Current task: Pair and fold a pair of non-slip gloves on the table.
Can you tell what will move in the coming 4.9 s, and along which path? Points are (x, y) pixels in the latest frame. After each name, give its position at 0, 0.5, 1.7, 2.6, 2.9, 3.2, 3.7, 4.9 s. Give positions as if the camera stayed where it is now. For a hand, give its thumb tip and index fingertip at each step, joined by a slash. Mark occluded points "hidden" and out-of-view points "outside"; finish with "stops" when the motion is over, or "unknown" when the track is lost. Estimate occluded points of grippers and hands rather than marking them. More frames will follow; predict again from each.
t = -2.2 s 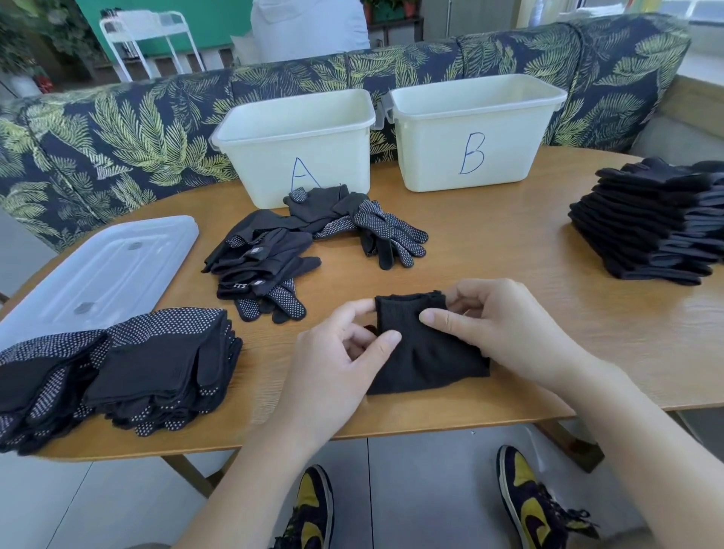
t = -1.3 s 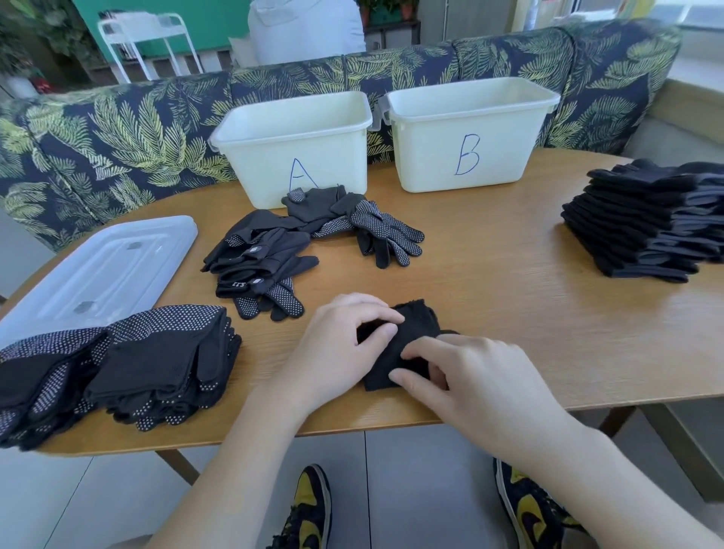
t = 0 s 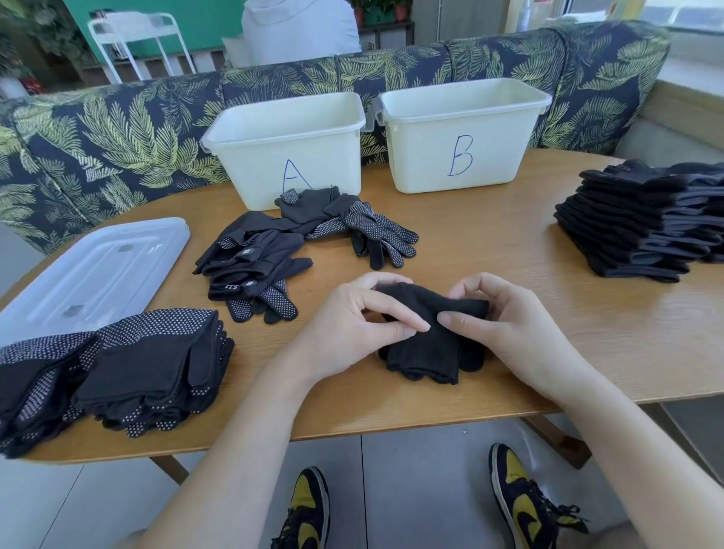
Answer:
folded pair of black gloves: (430, 332) (404, 325) (20, 346) (9, 375) (39, 368) (45, 372) (18, 375) (18, 375)
left hand: (417, 331)/(429, 323) (382, 325)/(394, 313) outside outside outside outside/(0, 347) (50, 302)/(64, 265) (350, 288)/(341, 265)
right hand: (442, 317)/(449, 308) (419, 318)/(404, 292) (0, 348)/outside outside outside/(55, 350) outside/(70, 362) (184, 308)/(215, 285) (361, 257)/(364, 228)

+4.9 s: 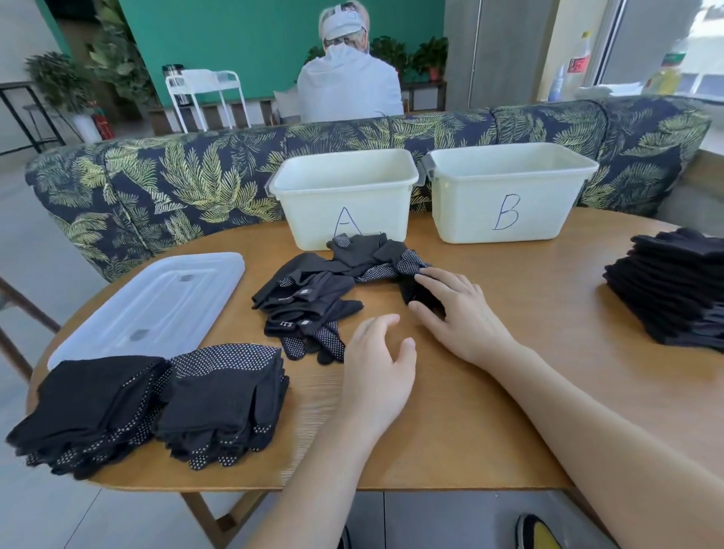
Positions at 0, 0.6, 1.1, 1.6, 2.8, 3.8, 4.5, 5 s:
black dotted non-slip glove: (421, 285) (460, 305) (475, 367) (479, 369) (451, 390) (475, 367) (452, 379) (442, 378)
left hand: (406, 335)/(396, 311) (409, 328)/(389, 296) (418, 344)/(417, 319) (423, 352)/(429, 340) (460, 443)/(444, 442) (470, 401)/(466, 383) (469, 444)/(454, 419) (455, 410)/(439, 358)
right hand: (414, 305)/(416, 277) (483, 300)/(468, 296) (538, 329)/(517, 374) (503, 362)/(504, 348) (496, 374)/(498, 353) (507, 344)/(457, 324) (456, 358)/(453, 323) (449, 342)/(449, 315)

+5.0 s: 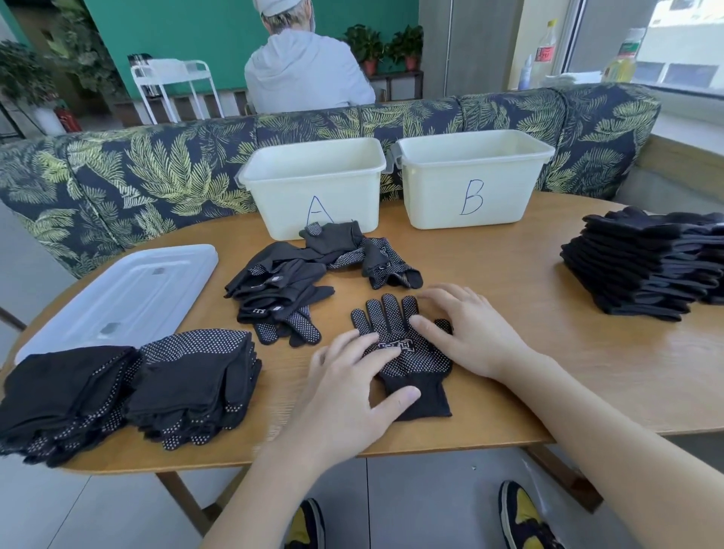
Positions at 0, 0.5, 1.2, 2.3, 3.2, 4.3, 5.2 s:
black dotted non-slip glove: (405, 353) (425, 382) stops
black dotted non-slip glove: (389, 265) (387, 265) (416, 255) (422, 345) (402, 322) (409, 355) (409, 355)
left hand: (416, 380)/(403, 335) (389, 328)/(377, 307) (382, 315)/(375, 291) (395, 346)/(407, 313) (394, 328)/(385, 284) (402, 381)/(391, 334) (414, 371)/(404, 333)
right hand: (413, 320)/(415, 296) (398, 258)/(406, 261) (434, 244)/(436, 249) (460, 292)/(467, 266) (419, 342)/(418, 299) (432, 361)/(433, 343) (431, 367)/(432, 336)

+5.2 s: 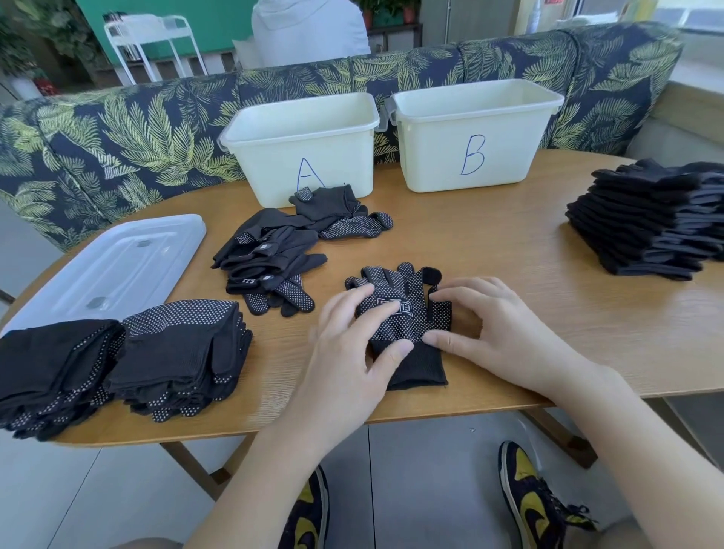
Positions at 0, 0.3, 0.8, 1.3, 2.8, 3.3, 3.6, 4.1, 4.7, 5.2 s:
black dotted non-slip glove: (409, 345) (409, 345) (409, 345) (409, 345) (409, 345) (409, 345) (409, 345) (409, 345) (405, 364) (431, 373)
black dotted non-slip glove: (404, 321) (406, 327) (411, 331) (412, 331) (414, 332) (412, 334) (413, 334) (413, 335) (408, 340) (418, 347)
left hand: (409, 337)/(399, 299) (411, 351)/(401, 308) (418, 364)/(407, 316) (420, 364)/(404, 306) (420, 362)/(401, 307) (414, 366)/(397, 342) (414, 369)/(396, 344) (412, 368)/(397, 336) (432, 438)/(416, 371) (431, 427)/(417, 387)
right hand: (426, 333)/(428, 302) (430, 331)/(431, 298) (417, 291)/(409, 275) (405, 279)/(401, 264) (375, 274)/(376, 269) (355, 275)/(361, 272) (356, 296)/(361, 287) (365, 274)/(372, 264) (430, 427)/(423, 379) (440, 398)/(443, 393)

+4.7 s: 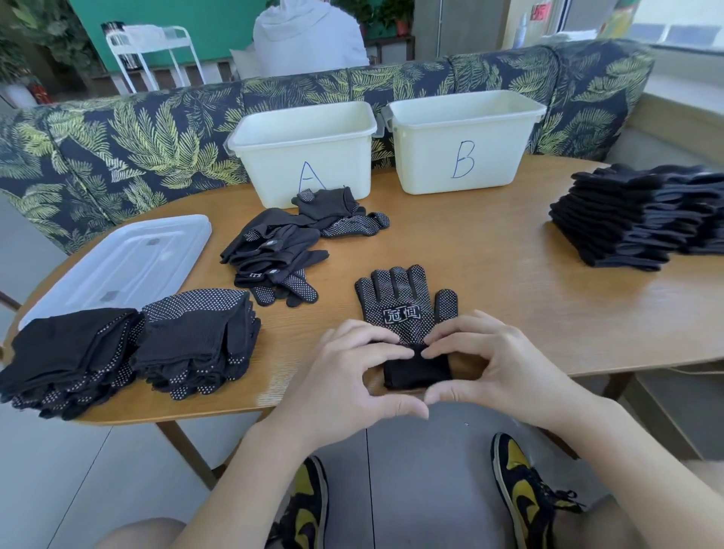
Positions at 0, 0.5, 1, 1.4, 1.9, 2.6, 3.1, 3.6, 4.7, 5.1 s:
black dotted non-slip glove: (407, 326) (416, 330) (419, 331) (413, 320) (413, 324) (417, 317) (413, 313) (403, 316) (408, 317) (425, 314)
black dotted non-slip glove: (406, 323) (416, 328) (420, 327) (413, 316) (413, 320) (417, 313) (413, 309) (404, 312) (408, 314) (425, 313)
left hand: (429, 407)/(413, 352) (428, 398)/(415, 366) (402, 325)/(392, 343) (395, 302)/(391, 279) (391, 302)/(387, 281) (395, 290)/(397, 259) (392, 282)/(397, 256) (383, 283)/(380, 261) (391, 302)/(393, 317) (418, 322)/(419, 333)
right hand: (427, 398)/(420, 359) (436, 372)/(438, 370) (437, 340)/(445, 344) (425, 300)/(435, 305) (435, 294)/(439, 297) (432, 276)/(436, 261) (414, 301)/(400, 285) (415, 292)/(426, 300) (425, 298)/(430, 287) (434, 307)/(447, 306)

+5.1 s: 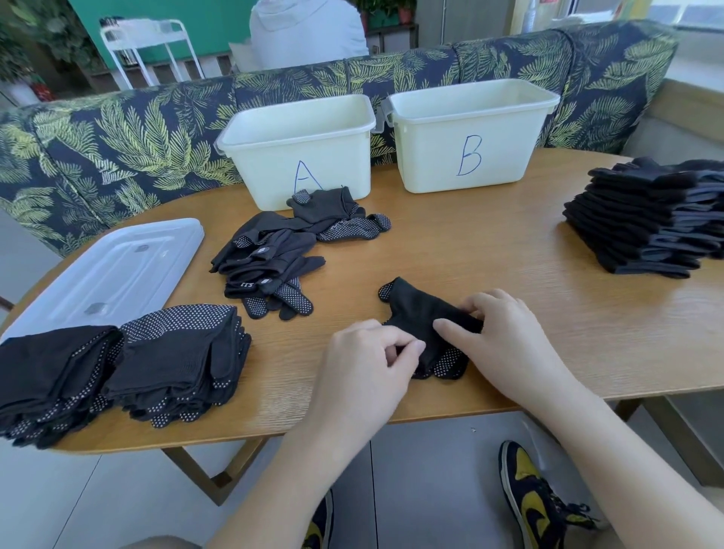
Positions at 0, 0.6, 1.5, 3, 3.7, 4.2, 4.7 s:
black dotted non-slip glove: (428, 328) (430, 335) (374, 320) (55, 363) (38, 369) (26, 366) (26, 366)
black dotted non-slip glove: (428, 328) (430, 335) (374, 320) (55, 363) (38, 369) (26, 366) (26, 366)
left hand: (419, 339)/(421, 352) (409, 336)/(418, 326) (361, 335)/(358, 295) outside outside (255, 306)/(263, 280) (334, 292)/(333, 279)
right hand: (438, 321)/(451, 319) (447, 310)/(441, 294) (388, 310)/(391, 301) (50, 341)/(99, 334) outside/(62, 321) (328, 275)/(337, 284) (362, 258)/(372, 240)

